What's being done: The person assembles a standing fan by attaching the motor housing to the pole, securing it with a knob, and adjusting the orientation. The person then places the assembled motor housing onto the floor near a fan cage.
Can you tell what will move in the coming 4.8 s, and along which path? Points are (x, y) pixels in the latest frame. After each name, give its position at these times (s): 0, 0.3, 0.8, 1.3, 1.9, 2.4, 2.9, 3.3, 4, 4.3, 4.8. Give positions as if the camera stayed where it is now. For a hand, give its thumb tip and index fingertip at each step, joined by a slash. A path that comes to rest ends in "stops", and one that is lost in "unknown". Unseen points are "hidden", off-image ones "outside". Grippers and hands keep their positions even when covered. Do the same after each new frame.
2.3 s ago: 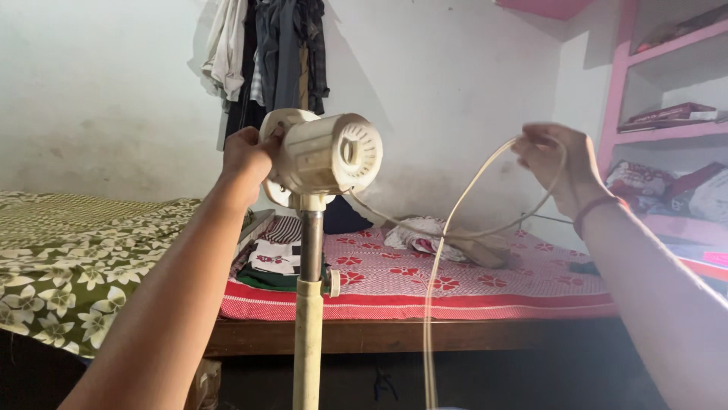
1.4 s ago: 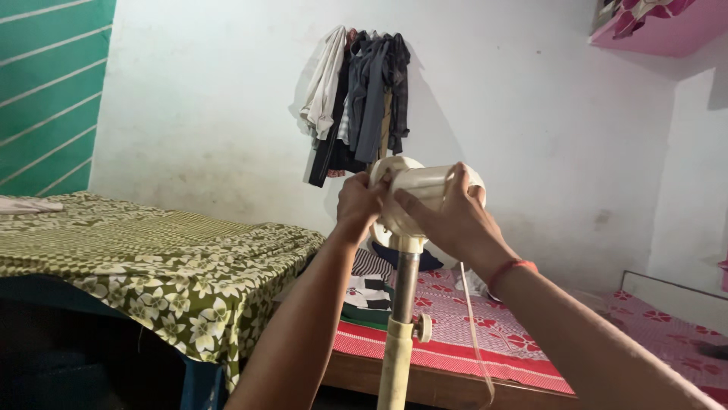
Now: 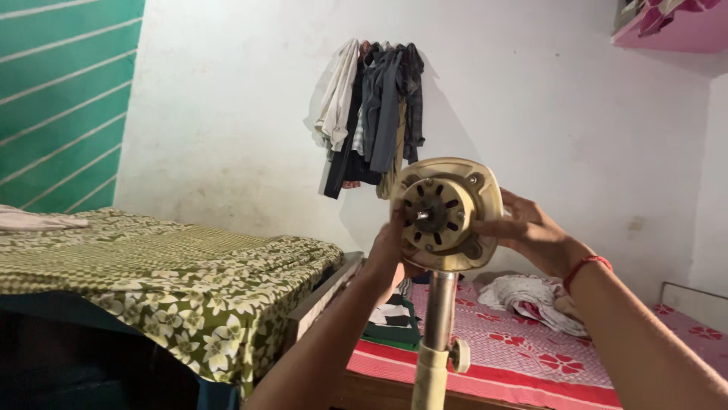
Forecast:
cream fan motor housing with power cord: (446, 214) (446, 220) (455, 222) (461, 215) (456, 219) (454, 217) (446, 218) (432, 215) (428, 220) stops
left hand: (399, 210)/(405, 228) (428, 213)/(408, 217) (451, 217)/(412, 218) (462, 213)/(411, 208) (454, 211)/(411, 208) (452, 210)/(419, 211) (390, 186)/(380, 196) (398, 185)/(390, 193) (404, 194)/(387, 184) (402, 190)/(387, 181) (413, 193)/(354, 187)
right hand: (479, 231)/(469, 197) (489, 209)/(476, 216) (504, 205)/(487, 207) (512, 194)/(496, 209) (517, 188)/(504, 198) (444, 208)/(470, 185) (480, 198)/(482, 205) (515, 202)/(486, 208) (513, 209)/(490, 230) (454, 208)/(493, 192) (462, 216)/(465, 199)

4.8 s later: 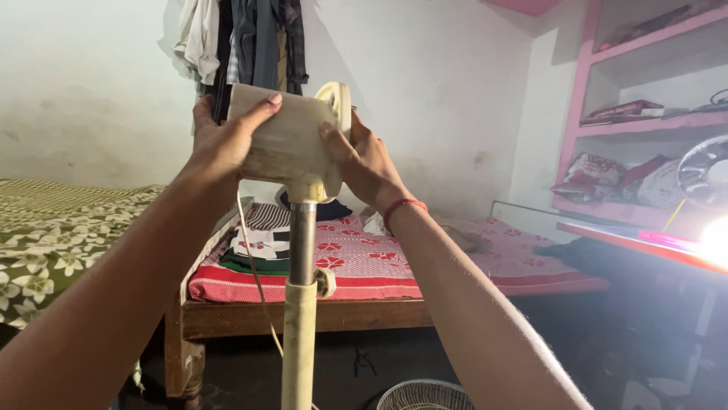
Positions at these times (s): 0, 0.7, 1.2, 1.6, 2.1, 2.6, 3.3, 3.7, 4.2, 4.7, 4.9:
cream fan motor housing with power cord: (290, 137) (288, 129) (289, 140) (292, 139) (292, 136) (316, 145) (287, 131) (288, 130) (285, 127) (278, 130) (291, 123)
left hand: (271, 103)/(207, 103) (327, 236)/(311, 237) (318, 232)/(303, 207) (321, 229)/(287, 198) (322, 229)/(297, 194) (329, 234)/(310, 185) (322, 235)/(283, 199) (348, 263)/(321, 237) (326, 218)/(317, 218) (322, 201)/(309, 197) (323, 205)/(303, 200)
right hand: (321, 124)/(329, 112) (317, 110)/(334, 112) (326, 120)/(327, 147) (344, 115)/(330, 133) (347, 113)/(338, 135) (352, 133)/(341, 134) (273, 99)/(319, 86) (245, 164)/(306, 61) (241, 158)/(302, 54) (278, 142)/(315, 59) (306, 122)/(335, 58)

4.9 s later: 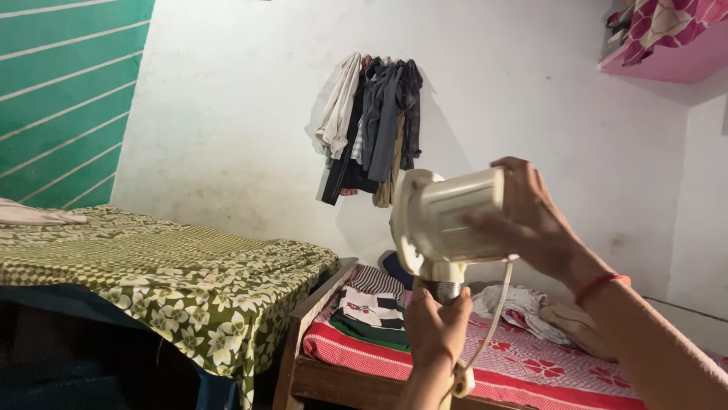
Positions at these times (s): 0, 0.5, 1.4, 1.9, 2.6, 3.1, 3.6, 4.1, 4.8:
cream fan motor housing with power cord: (452, 219) (493, 222) (618, 248) (682, 331) (621, 389) outside outside outside outside
left hand: (466, 290)/(443, 281) (460, 286)/(451, 283) outside outside (422, 353)/(381, 382) (553, 388)/(565, 388) outside outside outside
right hand: (470, 221)/(495, 165) (514, 216)/(555, 184) (618, 231)/(691, 177) (677, 322)/outside (608, 367)/(655, 320) (628, 401)/(687, 388) outside outside outside

